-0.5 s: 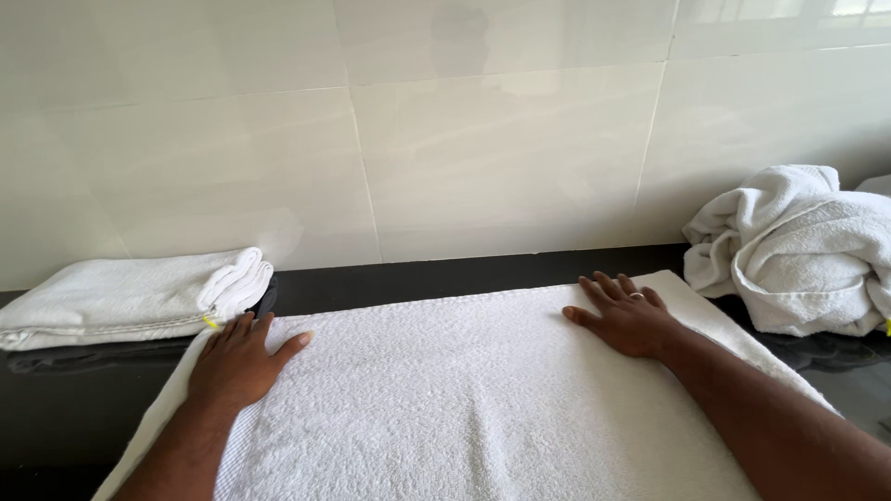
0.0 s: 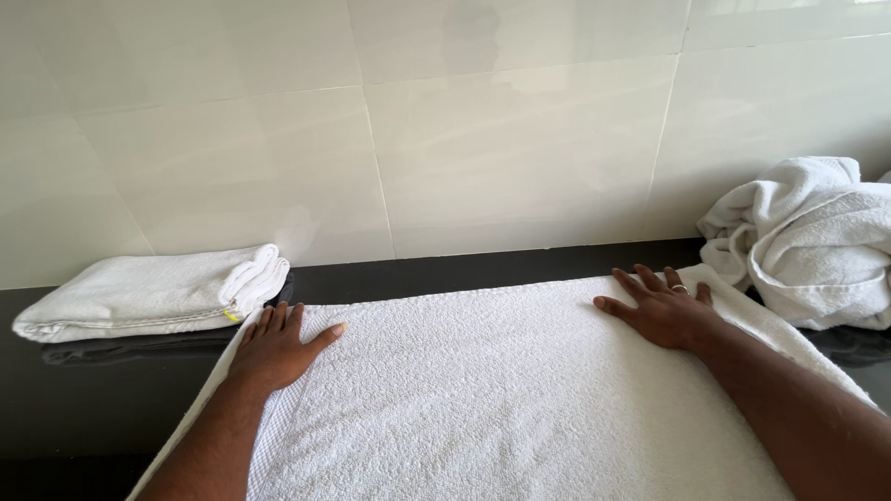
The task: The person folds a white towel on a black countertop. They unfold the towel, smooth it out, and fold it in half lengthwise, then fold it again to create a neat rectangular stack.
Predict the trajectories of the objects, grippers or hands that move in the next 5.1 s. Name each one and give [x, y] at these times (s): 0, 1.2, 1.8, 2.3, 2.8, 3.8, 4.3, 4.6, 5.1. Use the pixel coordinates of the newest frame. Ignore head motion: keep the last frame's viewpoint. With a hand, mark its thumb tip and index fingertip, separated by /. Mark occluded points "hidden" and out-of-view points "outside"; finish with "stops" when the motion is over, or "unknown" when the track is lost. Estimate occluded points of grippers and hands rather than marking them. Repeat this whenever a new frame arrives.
white bath towel with woven border and yellow tag: [494, 411] [494, 411] [494, 411] [494, 411] [523, 482] outside outside outside outside
left hand: [339, 329]/[297, 306] [338, 311]/[298, 282] [310, 345]/[291, 314] [292, 369]/[278, 345] outside outside outside outside outside
right hand: [601, 305]/[619, 273] [607, 280]/[629, 249] [637, 297]/[651, 261] [671, 295]/[686, 268] outside outside outside outside outside

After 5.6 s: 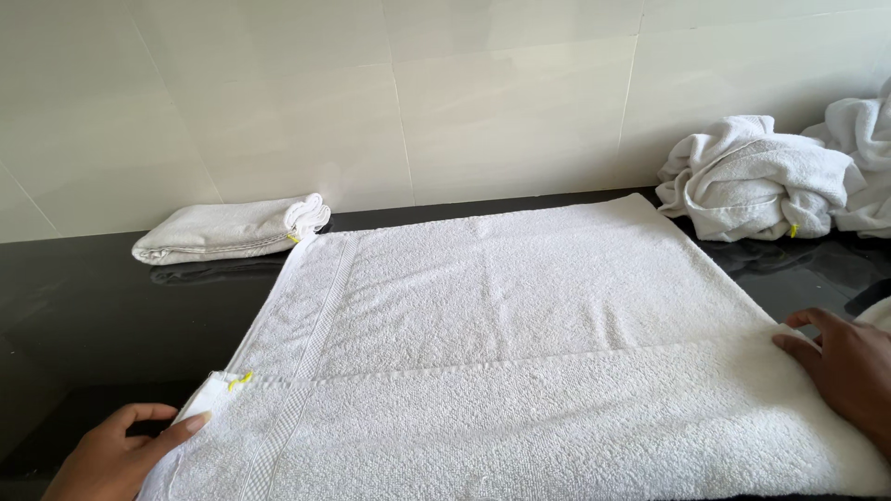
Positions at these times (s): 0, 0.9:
white bath towel with woven border and yellow tag: [501, 348] [505, 366]
left hand: [200, 417]/[162, 422] [486, 451]/[470, 399]
right hand: [776, 341]/[797, 328] [552, 442]/[530, 387]

